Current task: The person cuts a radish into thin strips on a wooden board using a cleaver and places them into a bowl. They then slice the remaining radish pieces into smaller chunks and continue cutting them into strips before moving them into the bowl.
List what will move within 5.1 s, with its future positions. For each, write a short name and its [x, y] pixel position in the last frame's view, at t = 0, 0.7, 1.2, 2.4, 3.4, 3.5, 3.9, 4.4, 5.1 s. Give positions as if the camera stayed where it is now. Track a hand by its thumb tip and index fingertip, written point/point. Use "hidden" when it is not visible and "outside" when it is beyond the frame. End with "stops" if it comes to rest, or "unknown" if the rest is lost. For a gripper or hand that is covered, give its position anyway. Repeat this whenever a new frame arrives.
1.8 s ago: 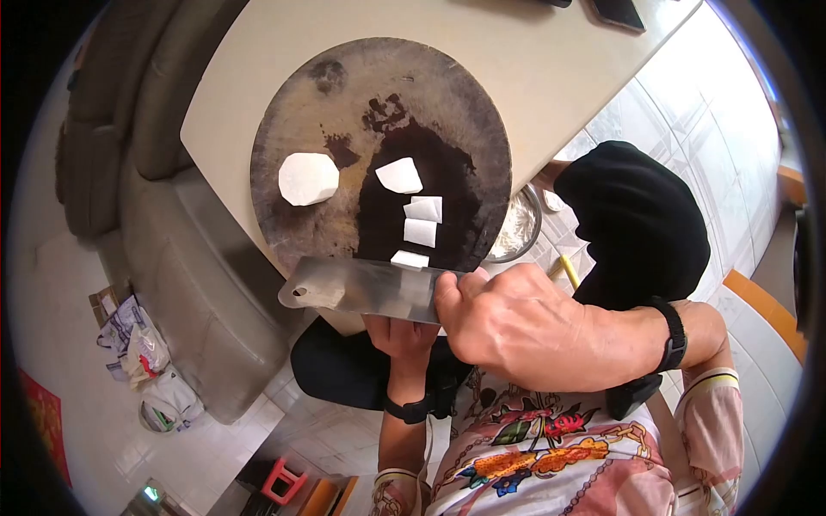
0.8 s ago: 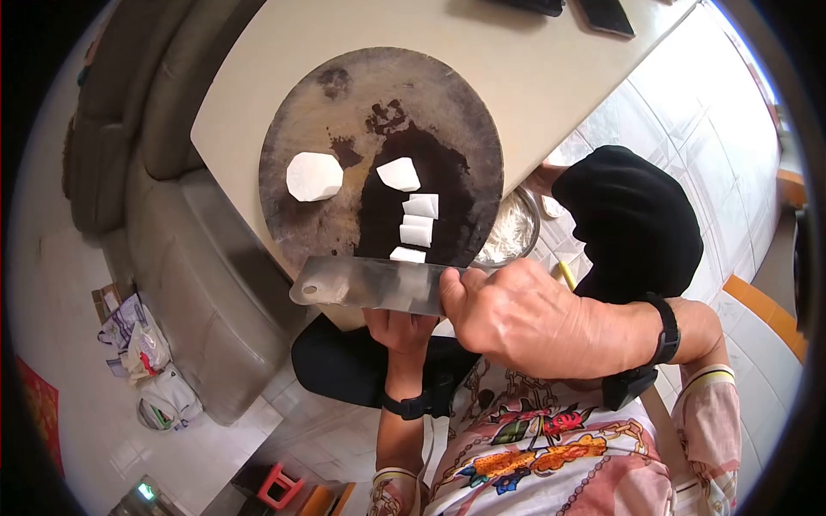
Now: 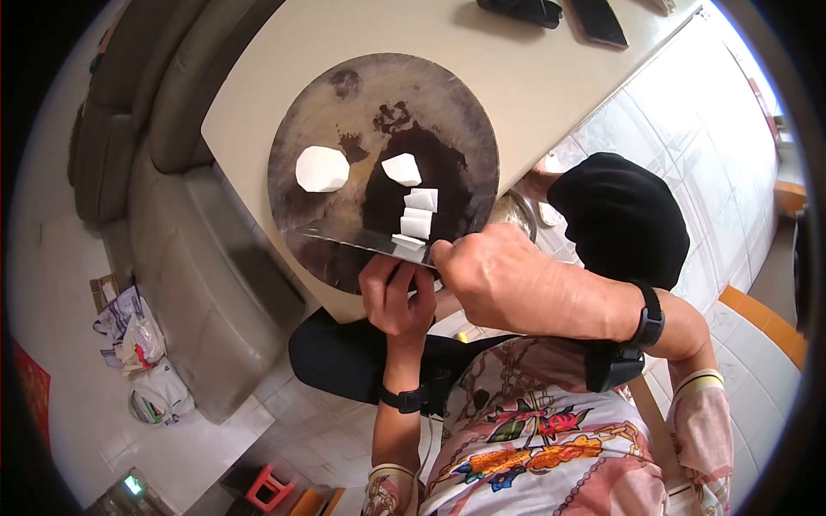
steel cleaver with black handle: [372, 241] [370, 259] [381, 265] [386, 272] [363, 249] [367, 237] [387, 268] [382, 267] [347, 238]
right hand: [466, 283]/[458, 265] [477, 296]/[462, 274] [484, 301]/[458, 262] [489, 295]/[484, 275] [444, 288]/[439, 265] [452, 276]/[451, 256] [491, 291]/[474, 273] [480, 303]/[462, 269] [423, 264]/[424, 252]

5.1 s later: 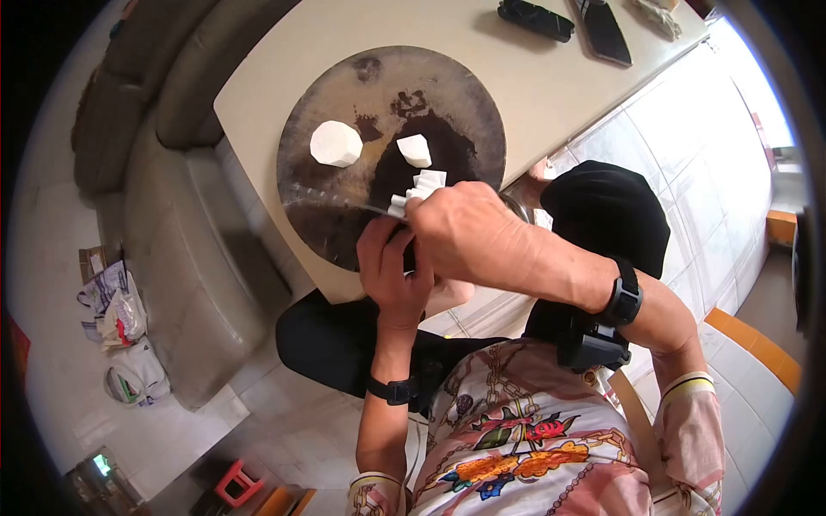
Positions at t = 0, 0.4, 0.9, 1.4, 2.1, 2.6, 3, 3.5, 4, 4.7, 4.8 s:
steel cleaver with black handle: [357, 205] [384, 164] [392, 172] [412, 201] [420, 230] [416, 245] [418, 244] [384, 227] [399, 236] stops
white radish block: hidden [390, 221] [402, 205] [408, 229] [407, 229] [407, 240] [408, 241] [408, 241] [409, 241] hidden hidden
left hand: [420, 236]/[406, 227] [393, 223]/[384, 206] [410, 231]/[402, 206] [399, 222]/[388, 211] [411, 246]/[410, 234] [410, 256]/[411, 241] [414, 258]/[412, 239] [422, 258]/[413, 244] [419, 257]/[413, 246] [414, 252]/[412, 243] [413, 254]/[411, 244]
right hand: [429, 238]/[432, 226] [452, 210]/[467, 211] [465, 222]/[475, 219] [479, 243]/[487, 240] [494, 278]/[496, 262] [513, 294]/[505, 269] [511, 296]/[494, 260] [466, 274]/[460, 253] [490, 287]/[482, 262] [492, 282]/[491, 266] [498, 283]/[495, 267]

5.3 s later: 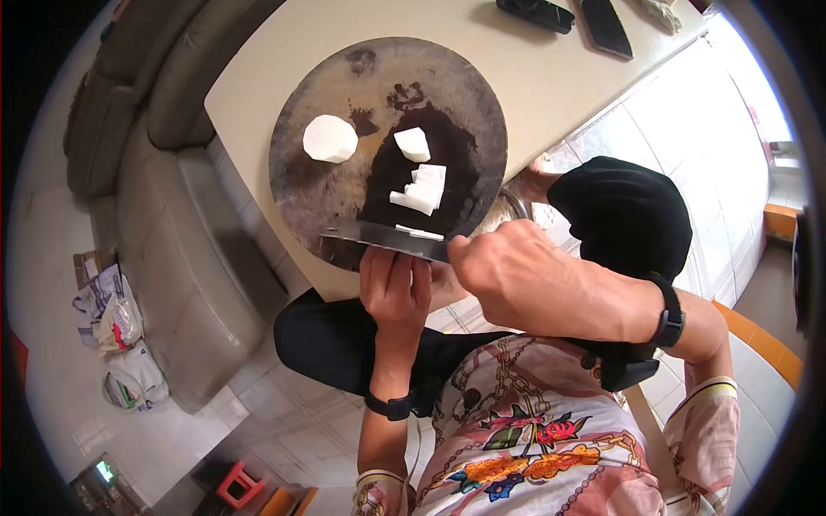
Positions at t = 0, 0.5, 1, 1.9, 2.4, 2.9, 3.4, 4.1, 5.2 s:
steel cleaver with black handle: [396, 241] [377, 201] [395, 212] [500, 86] [559, 74] [564, 72] [563, 59] [536, 62] [515, 75]
white radish slice: hidden hidden hidden hidden [423, 202] [423, 202] [423, 202] [399, 216] [390, 242]
white radish slice: hidden hidden hidden hidden hidden hidden [427, 196] [403, 209] [404, 229]
left hand: [417, 255]/[410, 246] [387, 247]/[380, 236] [366, 238]/[374, 214] [406, 235]/[404, 224] [483, 250]/[476, 236] [467, 235]/[461, 226] [482, 247]/[474, 231] [411, 224]/[375, 191] [395, 254]/[384, 237]
right hand: [488, 278]/[477, 264] [452, 241]/[463, 235] [456, 250]/[483, 266] [532, 145]/[540, 183] [576, 122]/[567, 153] [579, 121]/[573, 156] [589, 123]/[578, 151] [567, 135]/[572, 170] [552, 151]/[551, 170]

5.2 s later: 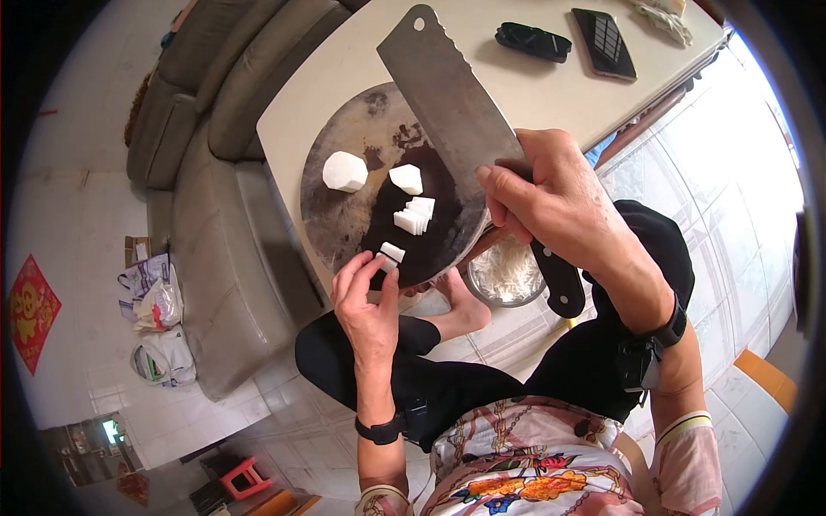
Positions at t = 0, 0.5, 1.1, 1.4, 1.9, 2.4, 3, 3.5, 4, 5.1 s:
white radish slice: [404, 223] [404, 223] [384, 212] [386, 214] [379, 216] [397, 237] stops
white radish slice: [410, 219] [410, 219] [389, 207] [392, 209] [396, 211] [396, 211] [397, 209] [359, 264] [377, 276] [375, 275]
left hand: [390, 274]/[379, 258] [404, 236]/[384, 213] [388, 222]/[369, 197] [389, 219]/[374, 200] [383, 223]/[367, 203] [399, 246]/[389, 231] [403, 218]/[384, 191] [364, 271]/[341, 245] [378, 288]/[358, 250] [377, 286]/[352, 247]
right hand: [489, 179]/[505, 198] [492, 177]/[511, 198] [498, 174]/[521, 189] [498, 174]/[521, 193] [502, 173]/[527, 193] [501, 179]/[529, 197] [507, 177]/[526, 194] [502, 177]/[520, 189] [503, 190]/[528, 200] [510, 192]/[531, 204]

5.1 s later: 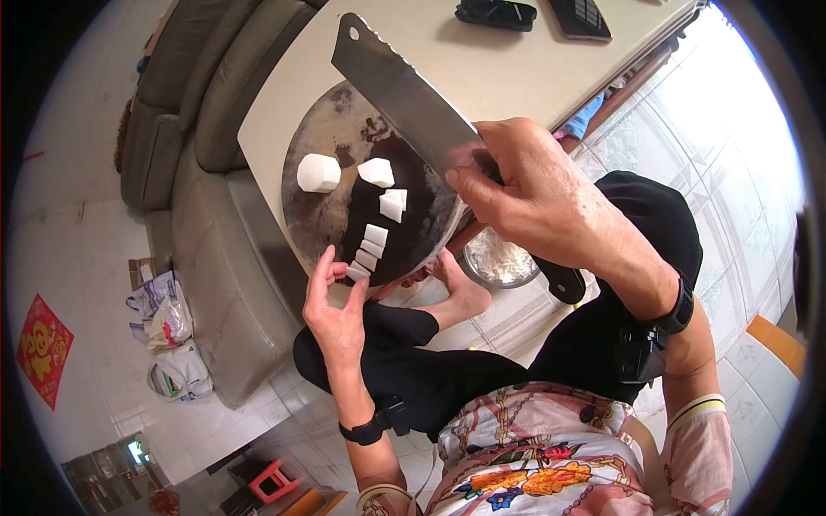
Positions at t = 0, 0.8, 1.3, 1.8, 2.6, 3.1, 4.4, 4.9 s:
steel cleaver with black handle: [414, 107] [418, 110] [429, 97] [426, 101] [373, 253] [357, 244] [338, 241] [343, 242]
small stack of radish slices: [392, 204] [392, 206] [401, 195] [414, 165] stops
left hand: [362, 283]/[332, 247] [389, 224]/[369, 194] [407, 209]/[394, 183] [355, 216]/[342, 198] [384, 257]/[381, 245] stops
right hand: [467, 176]/[496, 185] [474, 181]/[492, 184] [492, 172]/[507, 179] [484, 173]/[511, 181] [449, 297]/[446, 278] [431, 285]/[422, 268] [405, 278]/[394, 266] [411, 280]/[398, 264]

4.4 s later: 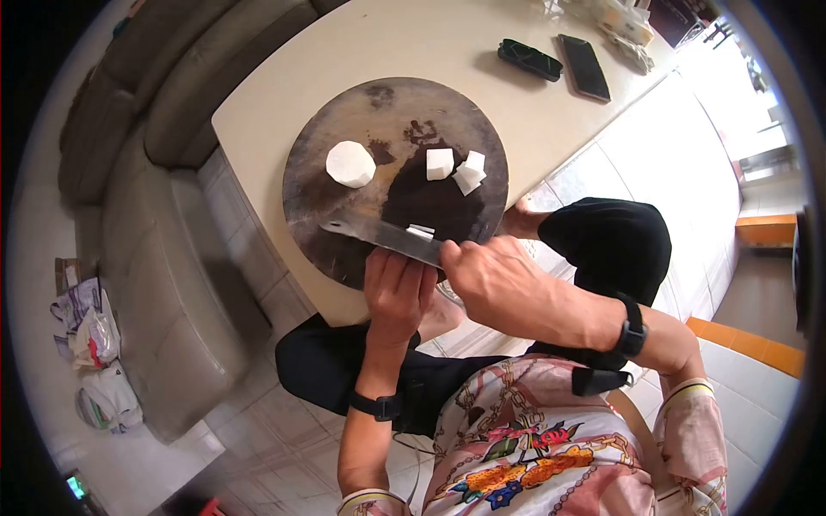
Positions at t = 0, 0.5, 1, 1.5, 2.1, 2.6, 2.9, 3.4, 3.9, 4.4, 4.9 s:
steel cleaver with black handle: [391, 237] [395, 239] [397, 229] [387, 235] [402, 234] [393, 233] [419, 250] [421, 240] [425, 233] [395, 231] [420, 241]
right hand: [469, 278]/[463, 265] [473, 280]/[464, 264] [472, 276]/[467, 260] [458, 278]/[455, 270] [472, 280]/[469, 267] [458, 279]/[459, 269] [488, 293]/[487, 279] [488, 287]/[495, 278] [492, 274]/[498, 271] [464, 274]/[467, 263] [490, 293]/[501, 284]

